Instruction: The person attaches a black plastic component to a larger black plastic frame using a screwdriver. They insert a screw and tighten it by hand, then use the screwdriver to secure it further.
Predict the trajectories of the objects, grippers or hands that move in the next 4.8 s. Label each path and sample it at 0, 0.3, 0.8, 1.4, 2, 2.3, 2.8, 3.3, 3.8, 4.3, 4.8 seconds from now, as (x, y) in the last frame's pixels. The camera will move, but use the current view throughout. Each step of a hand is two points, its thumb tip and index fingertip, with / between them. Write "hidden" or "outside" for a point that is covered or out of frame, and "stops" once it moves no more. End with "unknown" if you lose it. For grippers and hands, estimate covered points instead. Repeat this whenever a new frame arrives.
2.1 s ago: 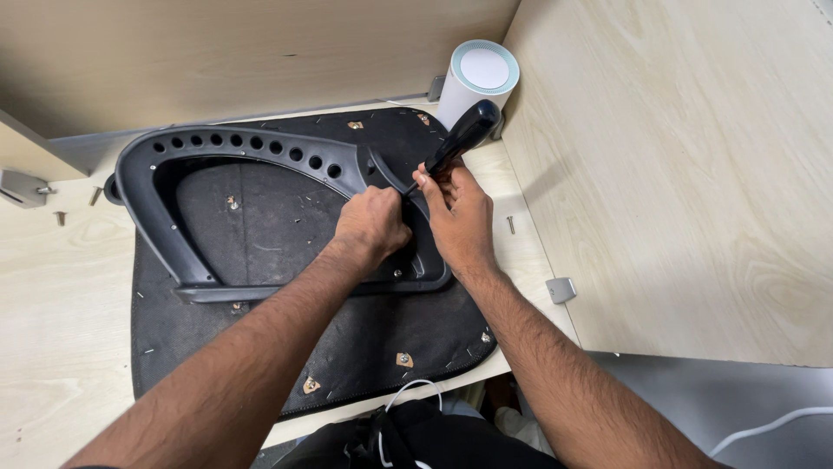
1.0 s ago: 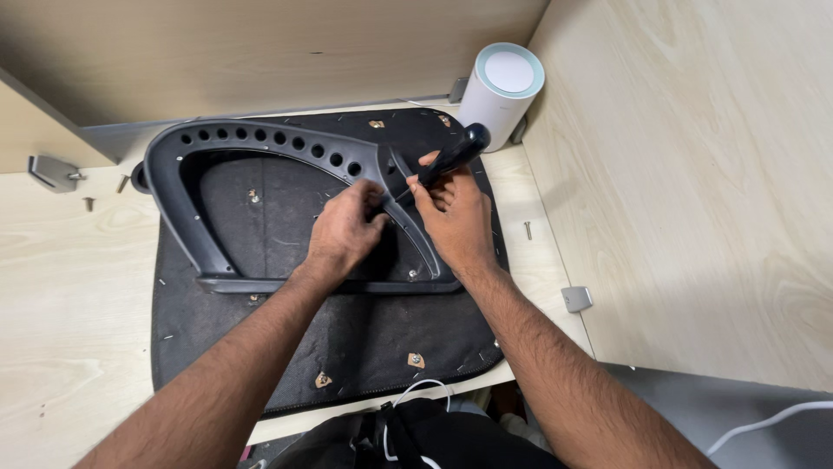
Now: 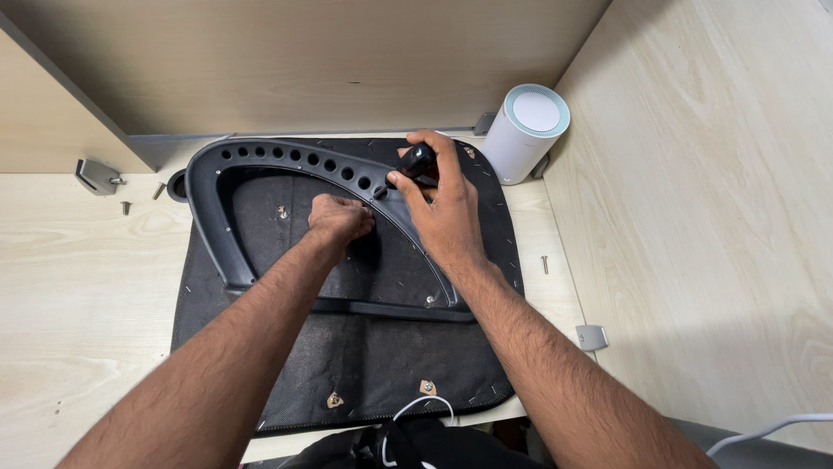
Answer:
black-handled screwdriver: (411, 167) (409, 168) (397, 169) (379, 165) (387, 154) (389, 146) (392, 138) (403, 133) (393, 137) stops
left hand: (365, 212)/(364, 213) (365, 208)/(369, 211) (365, 206)/(372, 210) (366, 207)/(374, 212) (363, 175)/(374, 156) (392, 170)/(390, 143) (392, 156)/(390, 121) (395, 164)/(393, 125) (393, 161)/(387, 130) (389, 156)/(378, 130) (391, 154)/(381, 128)
right hand: (396, 179)/(410, 142) (392, 181)/(406, 142) (383, 185)/(386, 145) (372, 184)/(370, 141) (385, 168)/(387, 137) (386, 159)/(385, 129) (386, 148)/(385, 116) (397, 141)/(407, 107) (384, 144)/(388, 122) stops

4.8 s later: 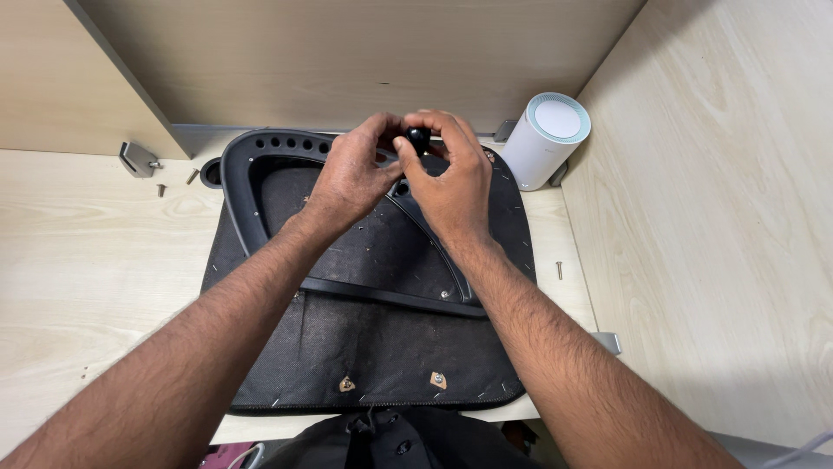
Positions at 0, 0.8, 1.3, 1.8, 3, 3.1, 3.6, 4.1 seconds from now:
black-handled screwdriver: (415, 139) (402, 135) (395, 134) (397, 135) (397, 126) (397, 129) (410, 124) (410, 112)
left hand: (412, 152)/(404, 128) (404, 151)/(399, 122) (396, 149)/(390, 118) (397, 146)/(388, 117) (398, 140)/(394, 112) (397, 142)/(389, 123) (399, 135)/(393, 119) (405, 132)/(402, 111)
right hand: (401, 145)/(409, 124) (392, 142)/(397, 114) (385, 143)/(390, 118) (383, 138)/(391, 117) (390, 136)/(398, 105) (385, 138)/(397, 109) (397, 129)/(405, 101) (402, 121)/(412, 92)

